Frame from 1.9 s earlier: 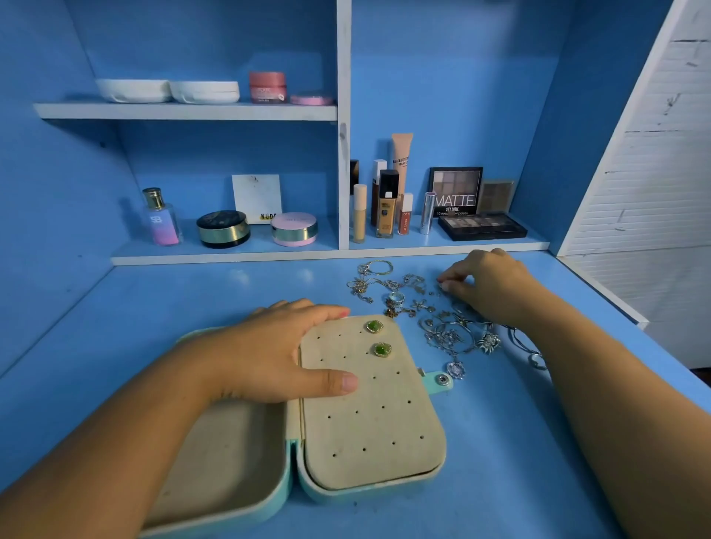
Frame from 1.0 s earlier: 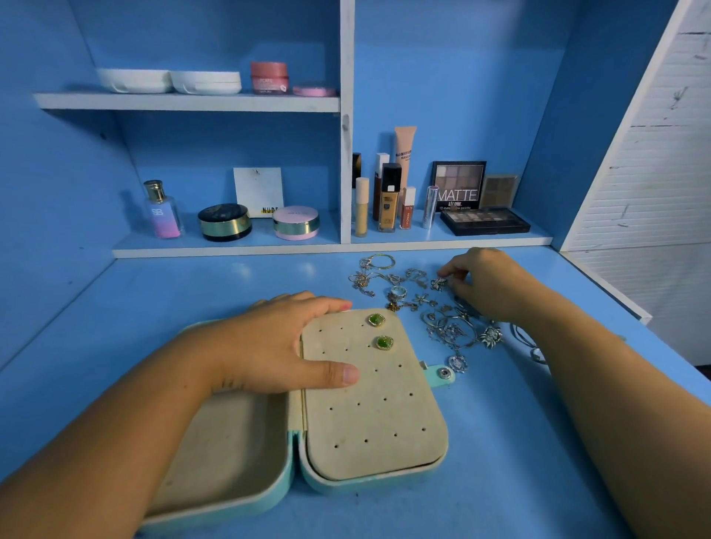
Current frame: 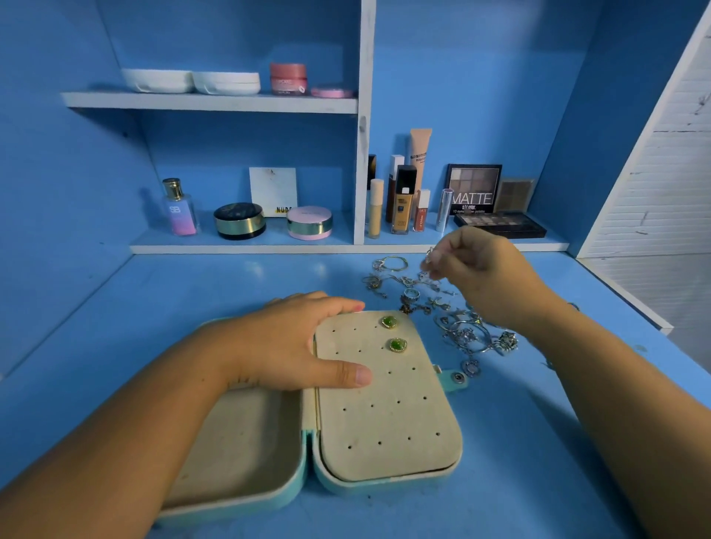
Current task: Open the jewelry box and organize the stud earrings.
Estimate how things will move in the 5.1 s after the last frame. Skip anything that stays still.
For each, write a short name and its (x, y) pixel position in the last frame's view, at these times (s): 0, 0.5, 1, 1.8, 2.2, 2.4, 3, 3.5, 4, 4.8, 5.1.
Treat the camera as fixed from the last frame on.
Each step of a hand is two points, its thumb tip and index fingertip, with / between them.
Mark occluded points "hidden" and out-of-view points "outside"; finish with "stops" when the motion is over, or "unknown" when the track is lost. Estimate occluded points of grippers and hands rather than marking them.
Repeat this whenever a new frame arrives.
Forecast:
gold stud earring: (428, 261) (368, 315) (370, 316) (369, 321) (367, 310) (368, 312) (396, 343) (390, 339) (377, 314) (371, 283) (364, 293)
left hand: (371, 380)/(370, 301) (363, 318)/(366, 308) (365, 309)/(361, 317) (367, 324)/(375, 310) (365, 311)/(369, 304) (365, 308)/(370, 307) (359, 329)/(365, 323) (362, 333)/(368, 322) (369, 310)/(369, 311) (363, 282)/(369, 289) (366, 301)/(365, 315)
right hand: (434, 251)/(433, 259) (373, 307)/(374, 312) (372, 308)/(363, 302) (368, 315)/(375, 298) (367, 305)/(378, 291) (367, 307)/(376, 294) (405, 330)/(388, 324) (387, 327)/(387, 333) (375, 297)/(383, 314) (362, 298)/(368, 299) (367, 294)/(372, 301)

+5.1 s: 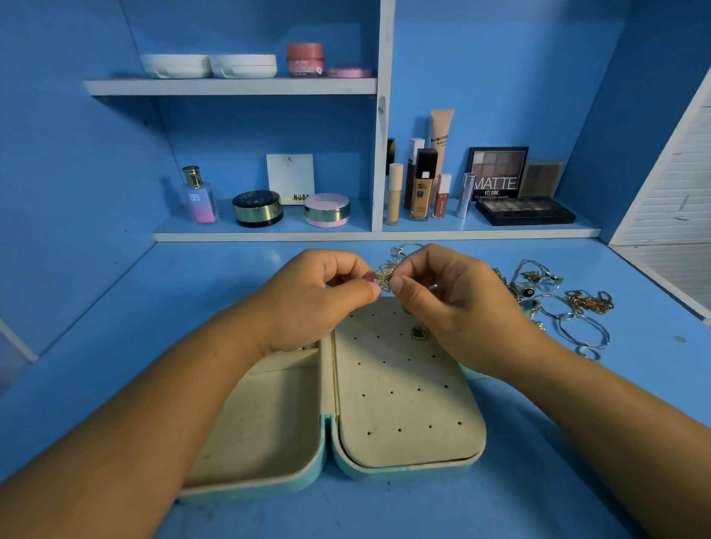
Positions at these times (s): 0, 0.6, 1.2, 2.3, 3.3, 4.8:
beige perforated earring panel: (404, 383) (404, 383) (404, 383) (404, 383) (406, 365) (395, 346)
gold stud earring: (383, 278) (394, 297) (389, 305) (372, 314) (376, 296) (368, 284)
left hand: (386, 286)/(385, 300) (387, 293)/(395, 292) (386, 292)/(392, 295) (377, 303)/(376, 306) (377, 283)/(377, 286) (372, 275)/(381, 250)
right hand: (387, 279)/(392, 286) (395, 295)/(398, 299) (391, 295)/(394, 296) (421, 289)/(422, 303) (420, 259)/(405, 269) (421, 249)/(388, 238)

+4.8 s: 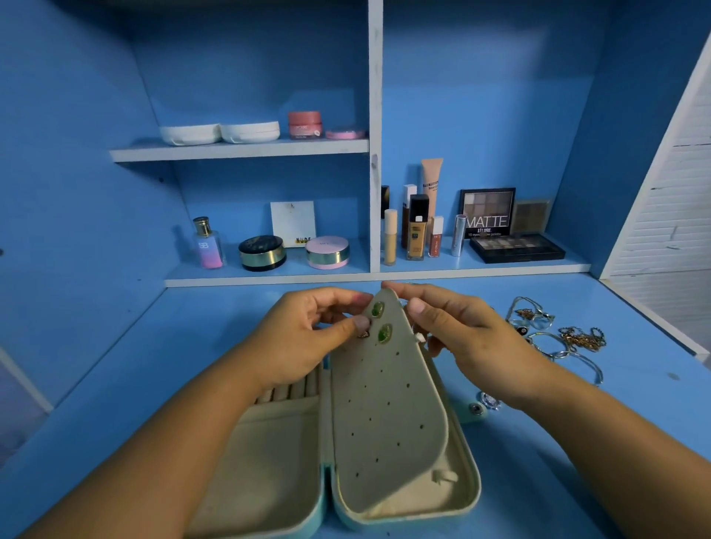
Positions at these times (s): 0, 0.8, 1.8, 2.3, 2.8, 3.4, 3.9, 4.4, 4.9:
beige perforated earring panel: (387, 398) (360, 394) (339, 395) (345, 393) stops
gold stud earring: (364, 331) (340, 326) hidden hidden hidden hidden hidden hidden hidden
left hand: (368, 323)/(376, 298) (345, 330)/(345, 302) (330, 324)/(342, 302) stops
right hand: (411, 300)/(381, 288) (493, 294)/(478, 294) (469, 313)/(481, 320) (479, 295)/(476, 301) (405, 336)/(394, 336) (473, 322)/(457, 325) (419, 348)/(396, 333) (415, 363)/(386, 350) (392, 387)/(387, 383)

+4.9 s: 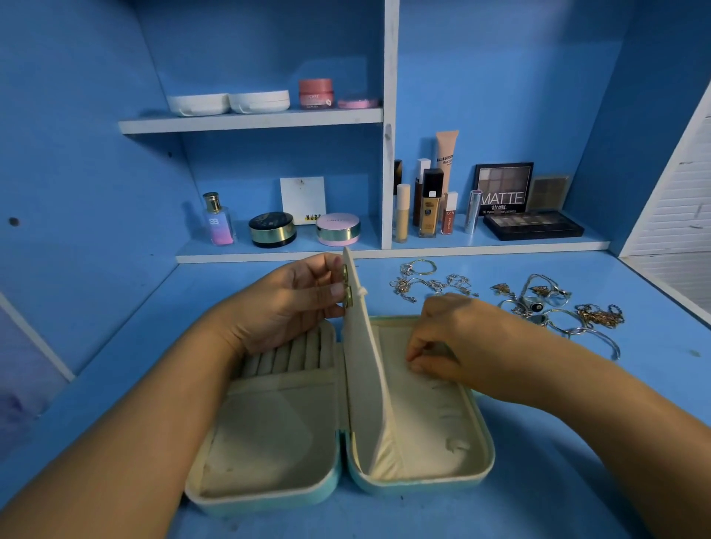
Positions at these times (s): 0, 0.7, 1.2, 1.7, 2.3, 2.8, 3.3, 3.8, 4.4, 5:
beige perforated earring panel: (364, 365) (361, 364) (365, 364) (367, 366) (371, 365) (373, 366) (376, 365) (377, 368) (418, 391) (416, 402)
left hand: (347, 295)/(358, 271) (351, 300)/(358, 278) (354, 297)/(359, 279) (355, 295)/(359, 278) (355, 295)/(361, 277) (357, 295)/(364, 277) (358, 296)/(366, 272) (362, 298)/(368, 275) (393, 349)/(398, 299) (407, 374)/(406, 319)
right hand: (406, 360)/(400, 356) (368, 292)/(368, 297) (365, 288)/(365, 291) (364, 287)/(362, 293) (363, 287)/(360, 295) (362, 288)/(356, 292) (362, 291)/(358, 287) (365, 296)/(363, 290) (415, 315)/(405, 286) (491, 272)/(478, 261)

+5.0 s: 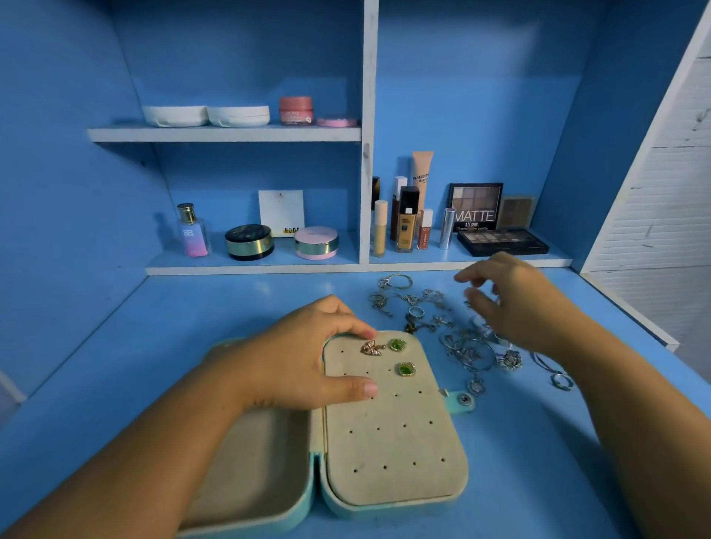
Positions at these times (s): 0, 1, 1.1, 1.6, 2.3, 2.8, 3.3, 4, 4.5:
gold stud earring: (478, 304) (478, 304) (478, 304) hidden hidden hidden (392, 337) (382, 374) hidden
left hand: (383, 391)/(382, 335) (400, 398)/(392, 322) (400, 396)/(394, 323) (399, 397)/(390, 320) (393, 394)/(382, 324) (390, 389)/(381, 324) (374, 362)/(372, 329) (391, 383)/(389, 358) (396, 380)/(395, 375)
right hand: (464, 289)/(452, 277) (491, 290)/(485, 290) (479, 294)/(478, 294) (471, 293)/(476, 297) (464, 292)/(463, 292) (482, 280)/(476, 279) (392, 334)/(385, 327) (486, 282)/(477, 278) (485, 298)/(478, 298)

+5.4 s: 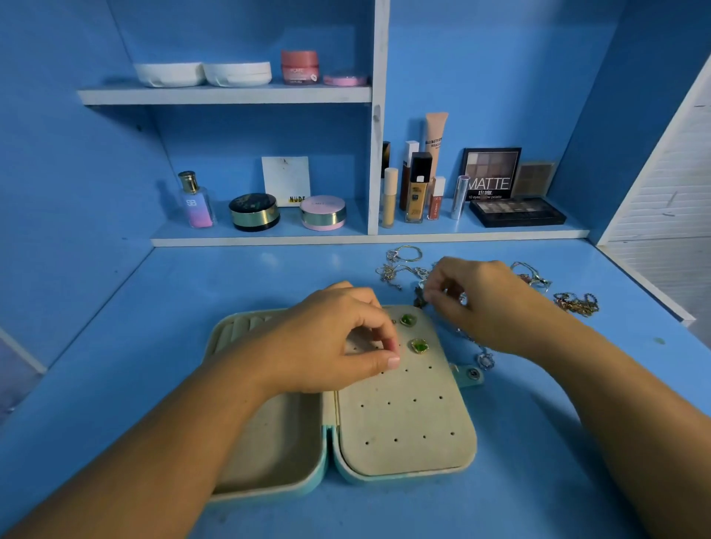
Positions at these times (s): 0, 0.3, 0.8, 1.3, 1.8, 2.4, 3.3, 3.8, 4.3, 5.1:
gold stud earring: hidden (379, 351) (376, 358) (378, 347) (379, 345) (380, 344) (395, 350) (399, 337) (403, 324) hidden
left hand: (402, 360)/(402, 356) (399, 362)/(394, 344) (394, 346)/(391, 347) (395, 333)/(390, 335) (403, 333)/(396, 328) (370, 343)/(394, 317) (399, 346)/(400, 336) (392, 347)/(396, 346) (398, 309)/(396, 314) (389, 317)/(384, 321)
right hand: (429, 292)/(428, 296) (416, 301)/(416, 306) (418, 295)/(423, 303) (419, 280)/(423, 291) (419, 267)/(423, 278) (418, 270)/(423, 281) (418, 270)/(425, 282) (415, 277)/(420, 287) (418, 273)/(422, 284) (417, 269)/(421, 279)

